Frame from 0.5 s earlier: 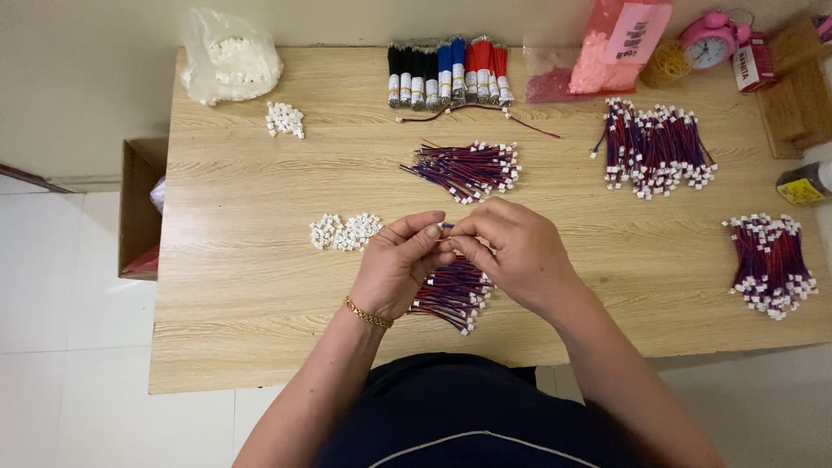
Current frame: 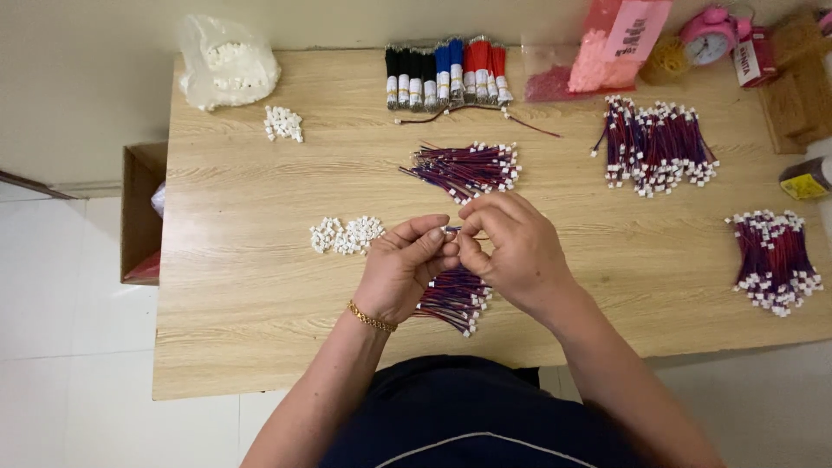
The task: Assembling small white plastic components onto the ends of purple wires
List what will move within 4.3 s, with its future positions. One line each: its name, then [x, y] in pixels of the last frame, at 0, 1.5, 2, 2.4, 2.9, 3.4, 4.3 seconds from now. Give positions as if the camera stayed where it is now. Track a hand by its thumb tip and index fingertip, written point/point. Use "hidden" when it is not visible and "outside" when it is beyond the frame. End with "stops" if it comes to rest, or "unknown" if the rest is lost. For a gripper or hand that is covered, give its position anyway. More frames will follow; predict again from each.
purple and red wire with white end: hidden hidden [451, 192] [458, 196] [446, 218] [450, 223] [456, 223]
small white plastic connector: hidden hidden hidden hidden [426, 180] [400, 223] [436, 227]
left hand: [438, 233]/[445, 220] [422, 273]/[424, 263] [416, 232]/[419, 218] [448, 211]/[453, 191] [418, 186]/[423, 182] [394, 232]/[399, 229] [430, 231]/[435, 230]
right hand: [461, 231]/[471, 239] [450, 200]/[458, 188] [461, 199]/[466, 196] [467, 206]/[464, 193] [443, 248]/[450, 222] [458, 240]/[472, 230] [443, 215]/[441, 209]

